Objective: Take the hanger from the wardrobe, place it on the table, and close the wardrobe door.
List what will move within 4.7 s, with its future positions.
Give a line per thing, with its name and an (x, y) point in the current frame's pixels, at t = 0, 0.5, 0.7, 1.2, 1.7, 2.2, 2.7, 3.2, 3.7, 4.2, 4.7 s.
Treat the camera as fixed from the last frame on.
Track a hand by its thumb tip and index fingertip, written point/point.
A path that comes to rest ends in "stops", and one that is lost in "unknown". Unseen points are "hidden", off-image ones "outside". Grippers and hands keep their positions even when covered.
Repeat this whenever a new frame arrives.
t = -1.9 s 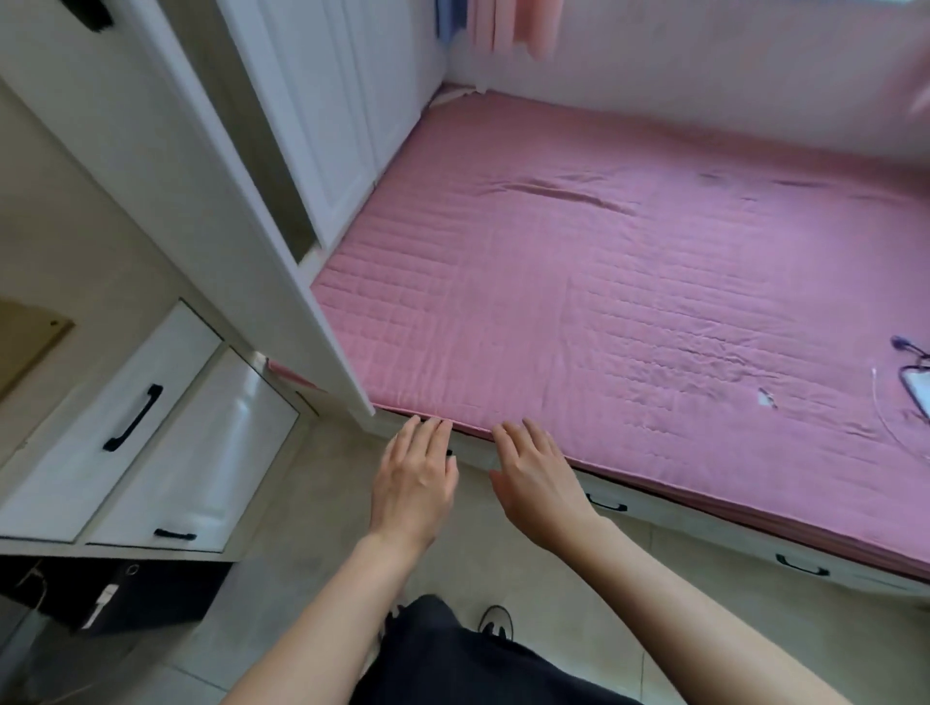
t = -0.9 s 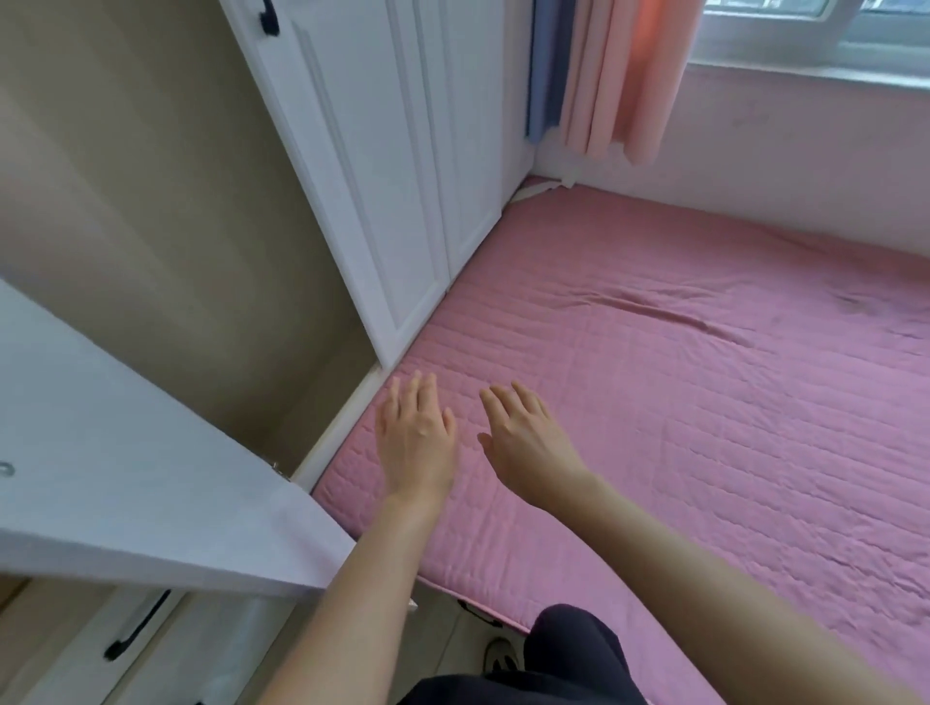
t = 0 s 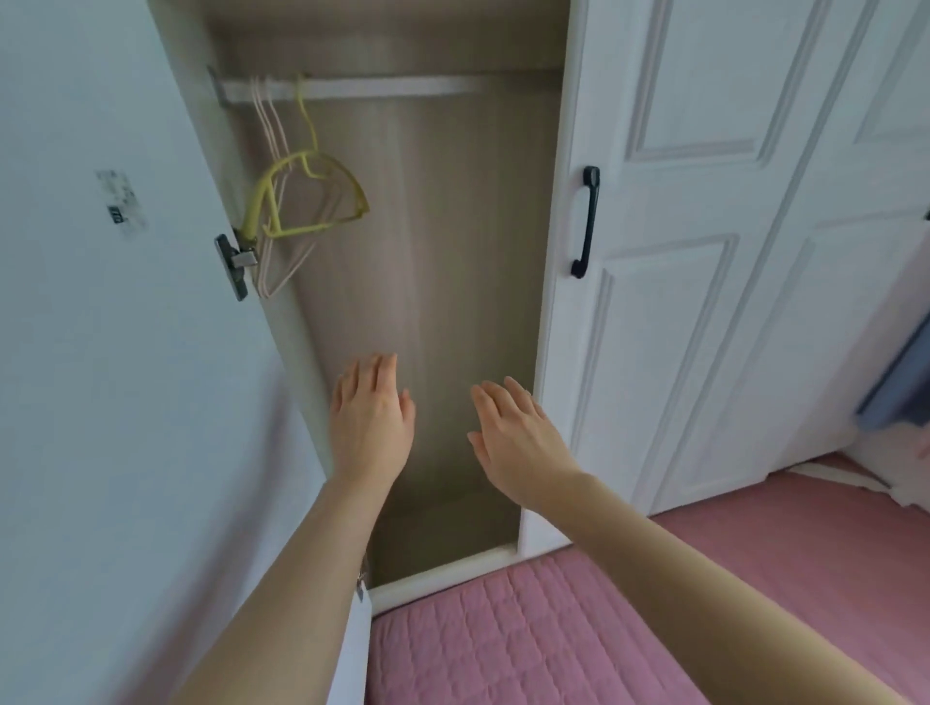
bunch of pink and yellow hangers: (295, 196) (295, 196) (295, 196) (312, 179) (320, 204) (323, 200) (330, 177) (364, 217) (412, 330) (432, 456) outside
left hand: (399, 396)/(386, 362) (332, 233)/(321, 190) (315, 173)/(283, 135) (275, 155)/(263, 163) (288, 191)/(293, 196) (308, 197)/(314, 199) (302, 160)/(312, 154) (337, 191)/(346, 182) (376, 316)/(390, 306) (399, 438)/(423, 432) (373, 672)/(402, 682)
right hand: (473, 431)/(479, 386) (399, 268)/(401, 225) (381, 234)/(385, 195) (346, 181)/(352, 191) (317, 186)/(313, 190) (326, 194)/(322, 200) (335, 160)/(326, 162) (372, 188)/(360, 191) (440, 310)/(422, 318) (464, 448)/(443, 464) outside

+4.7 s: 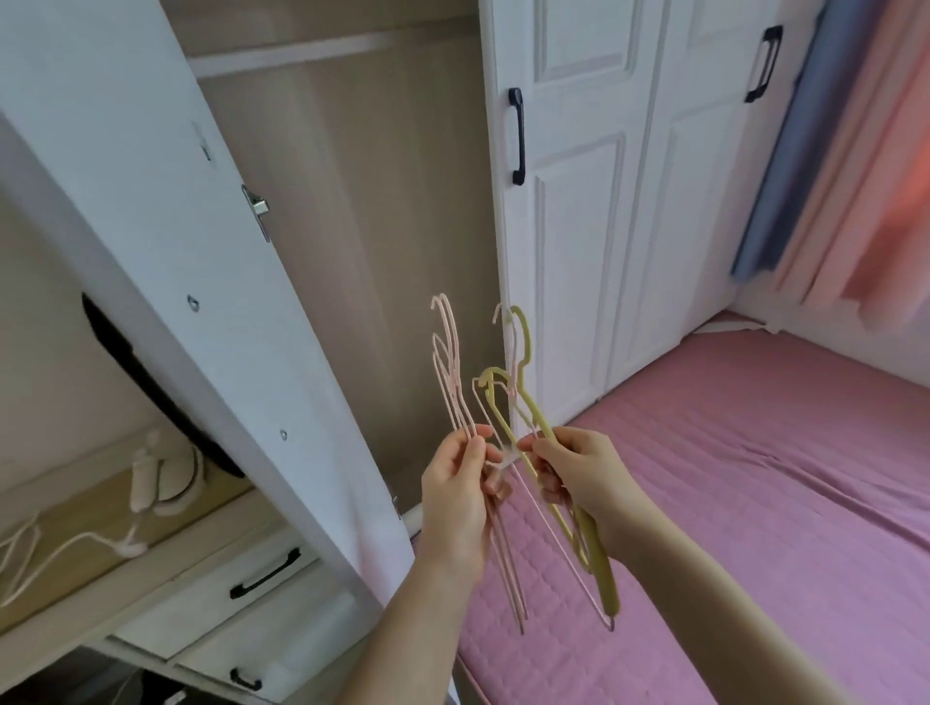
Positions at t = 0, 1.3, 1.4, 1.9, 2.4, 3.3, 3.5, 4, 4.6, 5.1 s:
bunch of pink and yellow hangers: (509, 458) outside outside outside outside outside (139, 668) (171, 525) (215, 471) (247, 407)
left hand: (478, 437)/(500, 434) outside outside outside outside (81, 688)/(93, 695) (79, 622)/(70, 596) (124, 466)/(132, 440) (170, 389)/(194, 401) (179, 379)/(184, 378)
right hand: (537, 449)/(518, 456) outside outside outside outside outside (109, 692)/outside (143, 550)/(150, 561) (188, 482)/(192, 492) (243, 427)/(240, 432)

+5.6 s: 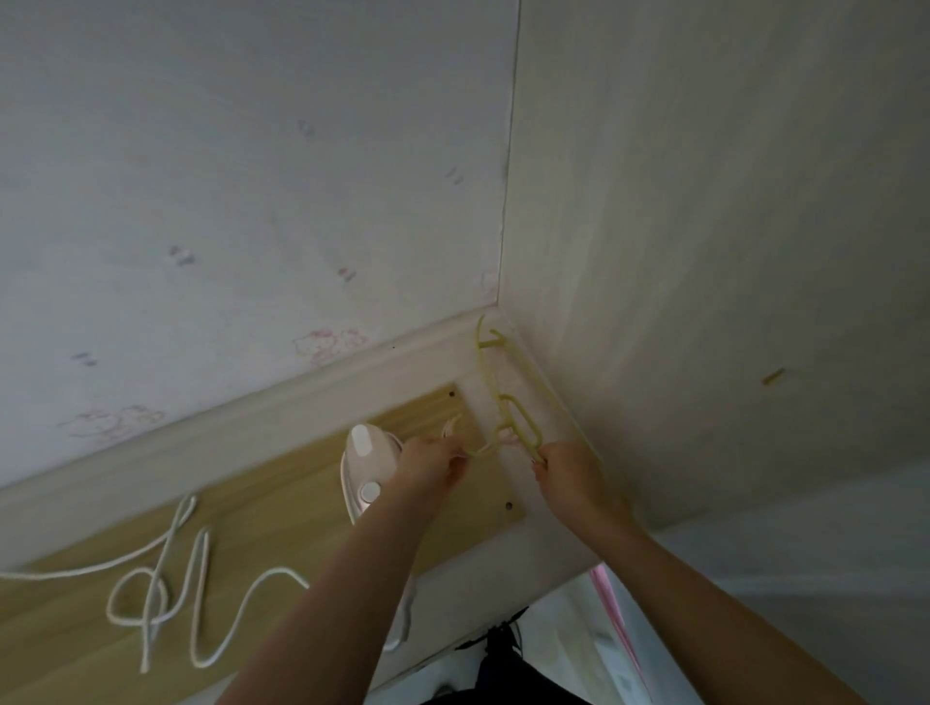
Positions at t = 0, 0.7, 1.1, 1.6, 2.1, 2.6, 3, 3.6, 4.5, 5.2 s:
white wardrobe door with black handle: (828, 581) (828, 581) (828, 581) (828, 581) (828, 581) (828, 581) (828, 581) (828, 581) outside outside
left hand: (461, 448)/(460, 452) (453, 473)/(444, 443) (470, 520)/(467, 473) (483, 500)/(475, 449) (527, 588)/(536, 529) outside outside unknown
right hand: (535, 459)/(540, 465) (534, 467)/(534, 476) (535, 467)/(532, 466) (555, 495)/(566, 459) (618, 649)/(642, 591) outside outside unknown

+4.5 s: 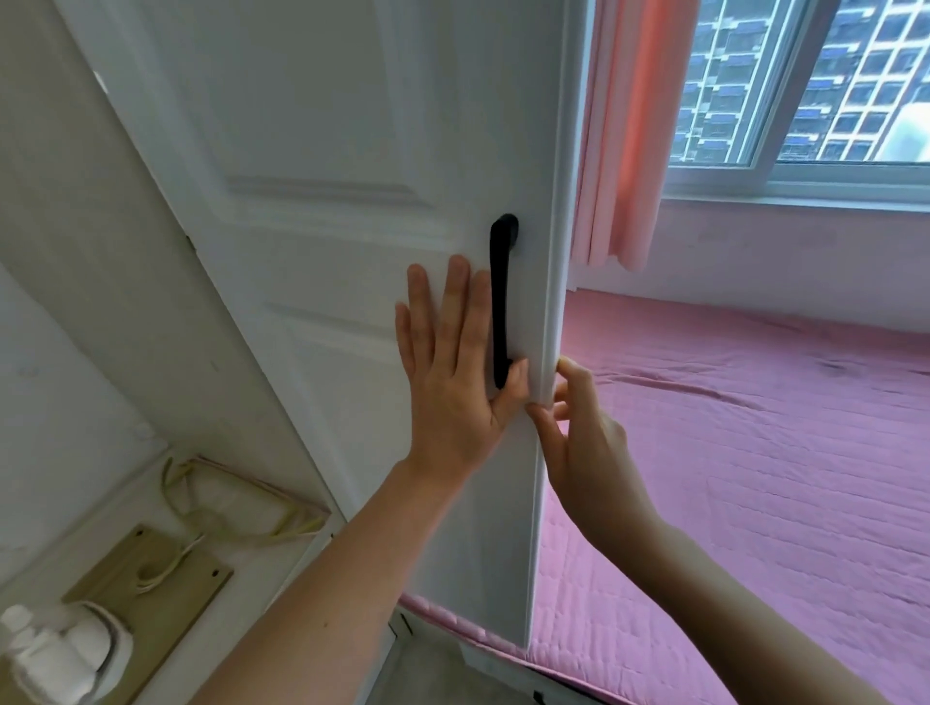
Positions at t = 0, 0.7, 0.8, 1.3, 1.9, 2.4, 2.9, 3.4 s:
white wardrobe door with black handle: (378, 283) (333, 271) (328, 269) (302, 265) (275, 252) (235, 268) (224, 271) (203, 277)
left hand: (517, 344)/(473, 268) (537, 266)/(505, 205) (531, 266)/(502, 202) (415, 265)/(410, 216) (356, 255)/(345, 205) (321, 244)/(312, 198) (315, 246)/(304, 199) (311, 248)/(300, 203)
right hand: (526, 406)/(541, 361) (540, 297)/(538, 267) (536, 290)/(534, 262) (490, 261)/(497, 237) (423, 247)/(449, 217) (400, 239)/(422, 199) (375, 262)/(387, 214) (351, 260)/(368, 217)

